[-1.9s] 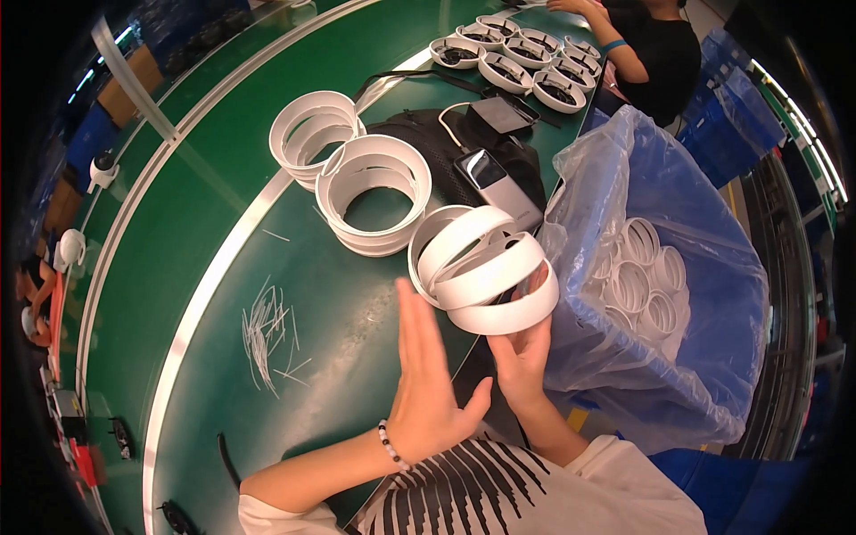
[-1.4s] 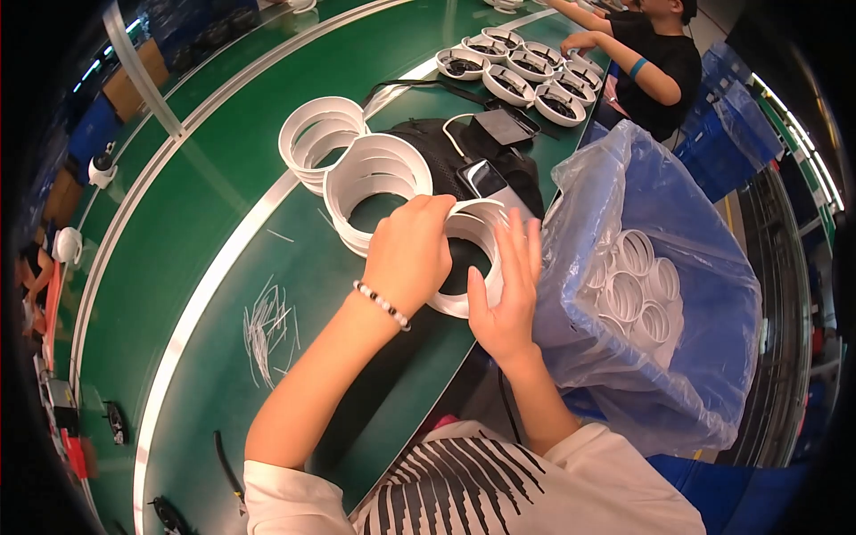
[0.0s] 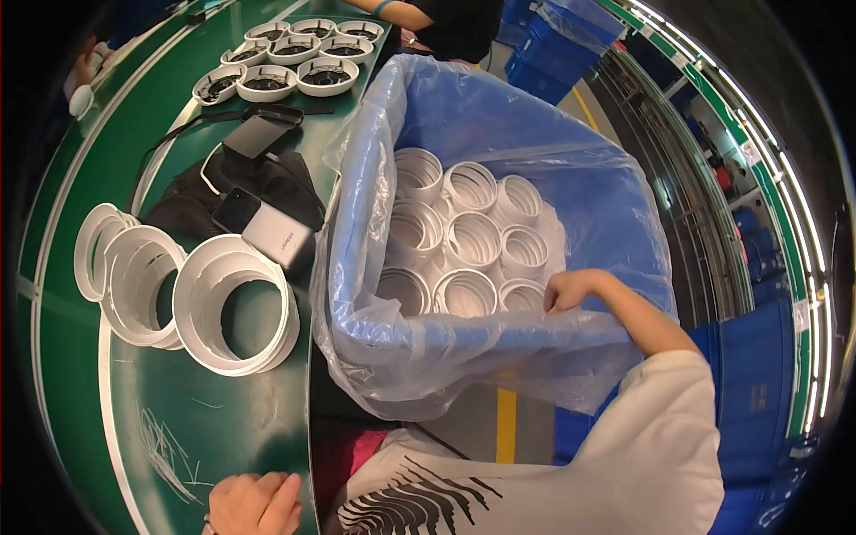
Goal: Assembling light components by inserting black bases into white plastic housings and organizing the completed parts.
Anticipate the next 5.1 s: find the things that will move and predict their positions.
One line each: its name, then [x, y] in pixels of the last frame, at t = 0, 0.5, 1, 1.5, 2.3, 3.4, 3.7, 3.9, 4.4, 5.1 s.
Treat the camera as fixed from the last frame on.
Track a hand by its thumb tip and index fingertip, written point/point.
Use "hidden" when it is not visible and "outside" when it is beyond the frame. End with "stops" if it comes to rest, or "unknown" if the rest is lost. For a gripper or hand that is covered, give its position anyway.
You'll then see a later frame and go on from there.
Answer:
stack of white ring housings: [523, 297] hidden hidden hidden [120, 324] [100, 358] stops
left hand: [290, 506]/[290, 482] [236, 487]/[225, 470] [111, 483]/[91, 469] [145, 531]/outside unknown
right hand: [552, 317]/[547, 305] [434, 302]/[418, 296] [176, 338]/[162, 327] [149, 341]/[136, 281] [133, 297]/[127, 316] [540, 274]/[544, 248] [533, 291]/[543, 266] [538, 261]/[557, 251] [532, 349]/[532, 347] [513, 269]/[516, 261]

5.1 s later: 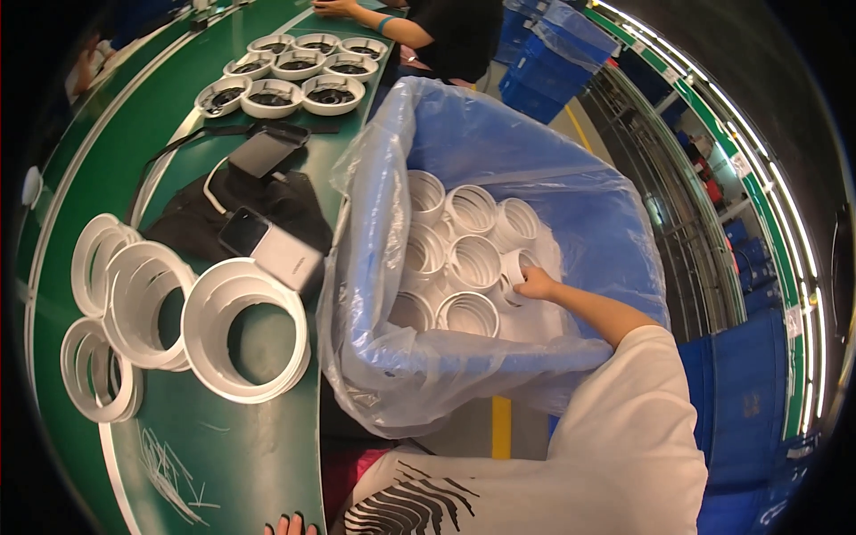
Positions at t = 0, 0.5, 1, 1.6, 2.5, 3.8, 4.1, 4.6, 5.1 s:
stack of white ring housings: [518, 276] [525, 267] [433, 315] [155, 431] [153, 423] stops
stack of white ring housings: [516, 222] hidden hidden hidden hidden [512, 214] [603, 136] [287, 441] [273, 430]
left hand: outside/[312, 528] outside unknown

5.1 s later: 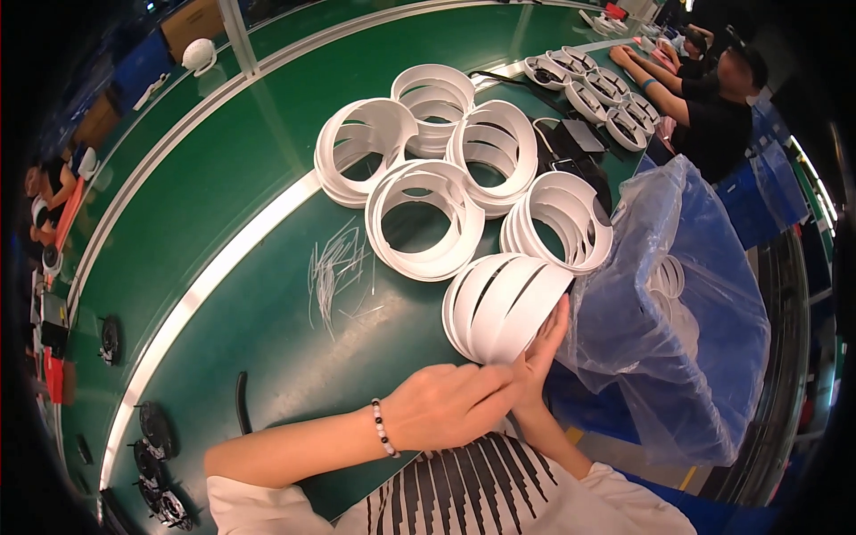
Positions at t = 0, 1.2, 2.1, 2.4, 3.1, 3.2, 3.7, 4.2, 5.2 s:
stack of white ring housings: [506, 309] [525, 300] [493, 318] stops
black round base with circuit board: [110, 340] [110, 340] [147, 296] [157, 286] [234, 307] [233, 316] [239, 340] [241, 339] [247, 359]
white plastic ring housing: hidden hidden [279, 355] [298, 337] [244, 309] [243, 316] [243, 335] [255, 331] [253, 355]
left hand: [496, 405]/[519, 379] [459, 290]/[472, 233] [131, 281]/[123, 261] [153, 272]/[137, 264] [242, 327]/[231, 296] [252, 346]/[244, 295] [208, 306]/[256, 292] [219, 339]/[264, 310] [210, 319]/[267, 303]
right hand: [513, 333]/[565, 295] [528, 453]/[644, 395] [281, 412]/[272, 279] [297, 380]/[293, 275] [241, 361]/[276, 236] [248, 368]/[268, 242] [265, 381]/[255, 263] [262, 380]/[278, 263] [282, 407]/[246, 300]

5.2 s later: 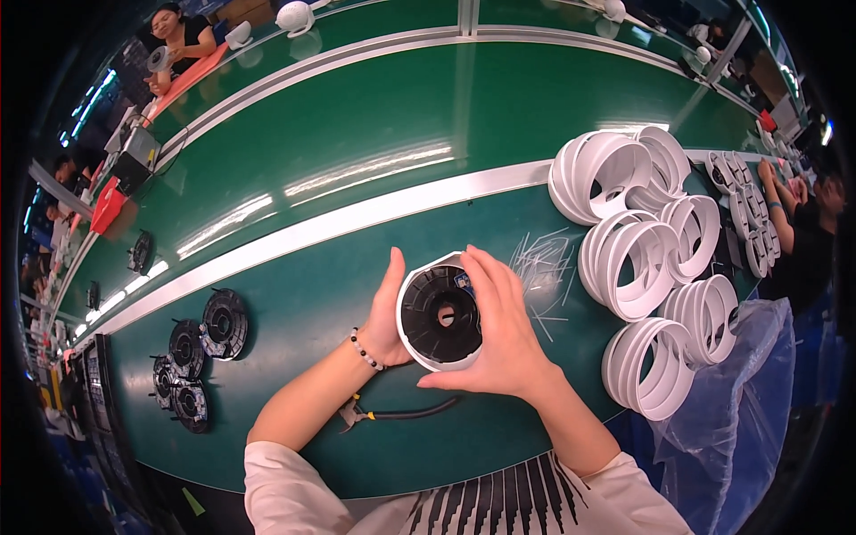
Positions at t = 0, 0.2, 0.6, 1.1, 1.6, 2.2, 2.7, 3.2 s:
black round base with circuit board: [225, 324] [225, 324] [225, 324] [225, 324] [225, 324] [225, 324] [219, 317] [245, 299]
black round base with circuit board: [443, 314] [445, 316] [437, 304] [440, 288] [385, 151] [418, 129] stops
white plastic ring housing: [443, 312] [445, 314] [437, 304] [446, 292] [385, 152] [418, 129] stops
left hand: [386, 248]/[467, 264] [393, 248]/[467, 266] [408, 264]/[457, 266] [403, 248]/[451, 262] [358, 150]/[351, 147] [273, 224]/[265, 205] [220, 301]/[209, 269] [229, 273]/[223, 266]
right hand: [434, 372]/[472, 255] [438, 373]/[472, 258] [420, 356]/[470, 256] [457, 332]/[458, 302] [453, 341]/[472, 290] [610, 425]/[642, 404] [641, 371]/[682, 331] [639, 363]/[652, 350]

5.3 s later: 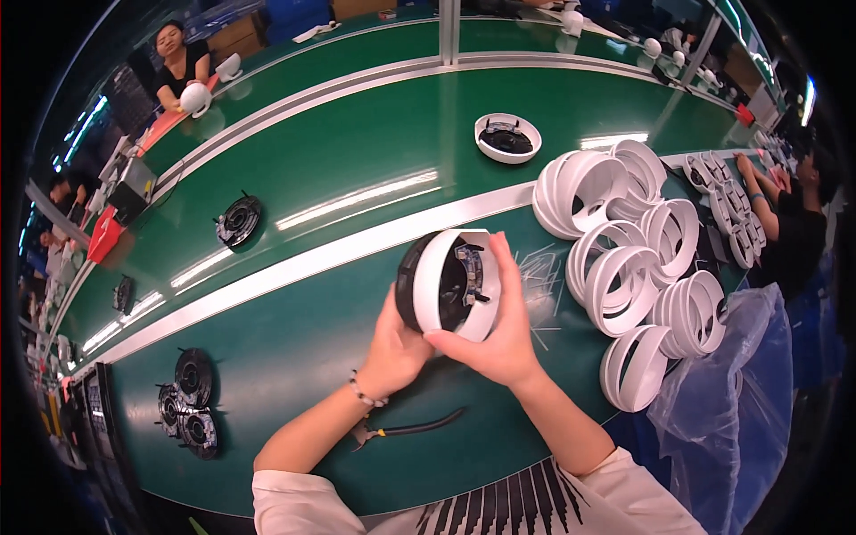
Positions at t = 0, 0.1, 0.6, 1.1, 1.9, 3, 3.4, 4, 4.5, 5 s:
black round base with circuit board: [439, 282] [445, 291] [427, 324] [426, 327] [437, 298] [443, 161] stops
black round base with circuit board: [239, 221] [239, 221] [239, 221] [239, 221] [239, 221] [344, 182] [364, 201] [351, 262] [374, 274] [422, 278]
white plastic ring housing: [456, 286] [462, 295] [429, 328] [427, 329] [440, 300] [443, 161] stops
white plastic ring housing: hidden hidden hidden hidden hidden hidden hidden [442, 334] [448, 318] [488, 279]
left hand: [429, 335]/[414, 267] [405, 302]/[439, 265] [380, 284]/[436, 280] [372, 281]/[439, 287] [400, 252]/[440, 262] [341, 182]/[323, 172] [366, 189]/[355, 178] [321, 260]/[329, 246] [352, 283]/[359, 253] [410, 296]/[388, 258]
right hand: [433, 337]/[502, 239] [446, 347]/[506, 241] [423, 390]/[458, 269] [427, 390]/[453, 266] [477, 325]/[473, 309] [625, 370]/[640, 358] unknown

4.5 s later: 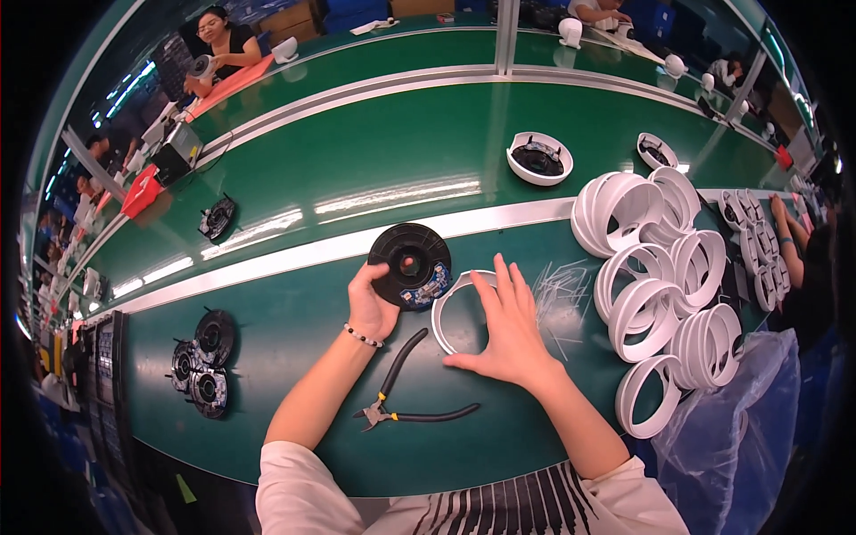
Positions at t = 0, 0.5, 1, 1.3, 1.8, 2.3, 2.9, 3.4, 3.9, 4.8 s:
black round base with circuit board: [409, 266] [467, 273] [496, 299] [496, 299] [486, 298] [494, 301] [485, 297] [490, 314] [520, 312] [529, 315]
white plastic ring housing: [475, 317] [519, 283] [483, 308] [476, 316] [470, 319] [470, 321] [468, 318] [472, 332] [490, 345] [500, 347]
left hand: [386, 272]/[397, 244] [442, 290]/[425, 251] [407, 266]/[478, 275] [422, 275]/[474, 275] [410, 273]/[481, 280] [455, 325]/[479, 291] [450, 317]/[478, 298] [446, 301]/[481, 298] [482, 359]/[495, 313] [486, 387]/[483, 317]
right hand: [453, 359]/[479, 273] [515, 301]/[551, 248] [459, 373]/[522, 262] [456, 382]/[516, 268] [453, 379]/[504, 272] [447, 375]/[508, 270] [445, 373]/[513, 268] [450, 379]/[498, 270] [530, 295]/[515, 297] [572, 287]/[521, 320]

